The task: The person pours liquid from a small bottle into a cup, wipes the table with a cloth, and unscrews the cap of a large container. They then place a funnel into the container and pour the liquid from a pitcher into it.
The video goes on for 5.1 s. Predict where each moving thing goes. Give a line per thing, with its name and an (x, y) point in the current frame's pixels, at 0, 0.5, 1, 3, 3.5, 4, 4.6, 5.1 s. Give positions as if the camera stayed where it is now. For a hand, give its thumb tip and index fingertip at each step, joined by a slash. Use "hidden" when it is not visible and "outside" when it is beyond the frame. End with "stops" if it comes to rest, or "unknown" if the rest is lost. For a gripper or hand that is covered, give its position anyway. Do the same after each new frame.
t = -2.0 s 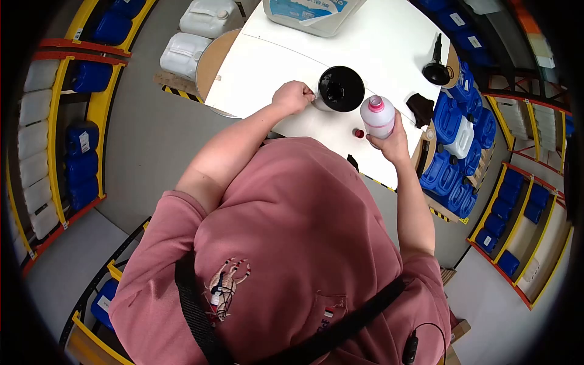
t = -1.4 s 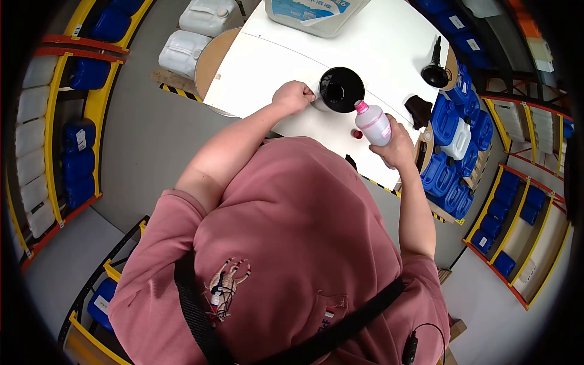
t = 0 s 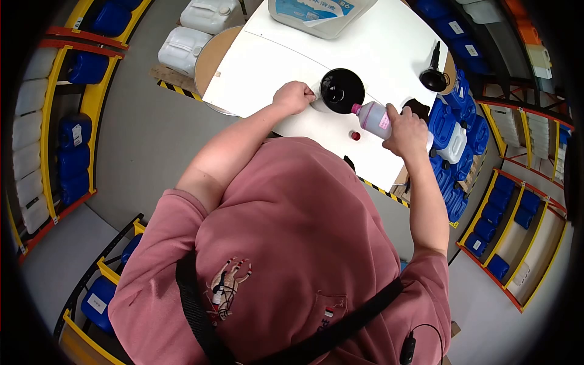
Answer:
white plastic bottle with pink neck: (388, 125) (390, 122) (391, 119) (390, 113) (392, 113) (393, 112) (393, 109) (380, 119)
right hand: (392, 143)/(390, 108) (395, 135)/(390, 108) (396, 131)/(389, 106) (393, 118)/(381, 97) (395, 117)/(383, 97) (391, 114)/(384, 98) (394, 112)/(385, 94) (381, 141)/(388, 107)

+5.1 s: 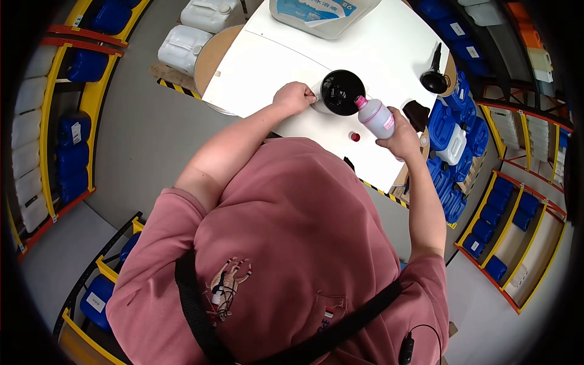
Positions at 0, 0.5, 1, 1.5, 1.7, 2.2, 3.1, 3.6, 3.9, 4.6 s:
white plastic bottle with pink neck: (380, 120) (377, 124) (382, 126) (383, 126) (388, 125) (397, 119) (398, 111) stops
right hand: (380, 143)/(388, 108) (363, 142)/(385, 116) (379, 144)/(393, 115) (387, 143)/(394, 113) (392, 141)/(395, 110) (403, 123)/(394, 102) (400, 111)/(391, 94) (398, 108)/(391, 93) stops

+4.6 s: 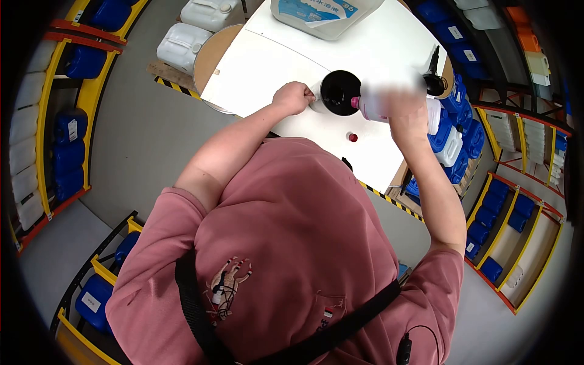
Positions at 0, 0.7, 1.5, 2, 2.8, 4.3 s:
white plastic bottle with pink neck: (398, 109) (397, 97) (397, 97) (397, 100) (403, 102) (397, 101)
right hand: (396, 108)/(392, 94) (388, 96)/(384, 78) (390, 97)/(385, 81) (392, 99)/(386, 83) (405, 104)/(397, 86) (396, 101)/(389, 85)

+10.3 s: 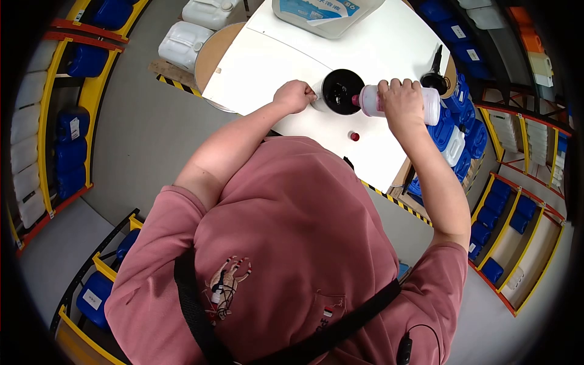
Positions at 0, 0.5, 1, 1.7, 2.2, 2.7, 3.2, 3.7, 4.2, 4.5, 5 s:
white plastic bottle with pink neck: (398, 103) (403, 104) (388, 114) (385, 117) (389, 120) (398, 115) (397, 111) (395, 109) (392, 107) (393, 104) (396, 103)
right hand: (394, 102)/(390, 87) (408, 108)/(399, 89) (394, 134)/(395, 101) (387, 140)/(395, 106) (395, 140)/(398, 107) (404, 125)/(396, 99) (400, 111)/(391, 96) (398, 110)/(387, 92) (390, 106)/(384, 91) (389, 106)/(384, 90) (393, 101)/(388, 87)

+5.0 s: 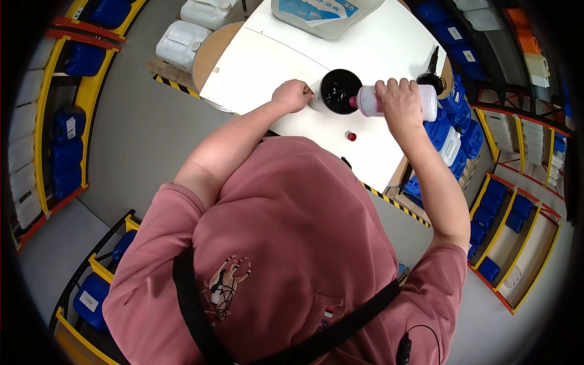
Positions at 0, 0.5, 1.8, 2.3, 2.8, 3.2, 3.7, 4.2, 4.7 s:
white plastic bottle with pink neck: (394, 101) (393, 104) (398, 99) (406, 99) (408, 99) (408, 98) (397, 99) (402, 100) (403, 100)
right hand: (391, 100)/(386, 86) (388, 102)/(385, 89) (395, 100)/(387, 84) (408, 103)/(398, 83) (409, 102)/(401, 82) (410, 102)/(401, 81) (396, 100)/(389, 83) (399, 99)/(393, 84) (403, 103)/(395, 85)

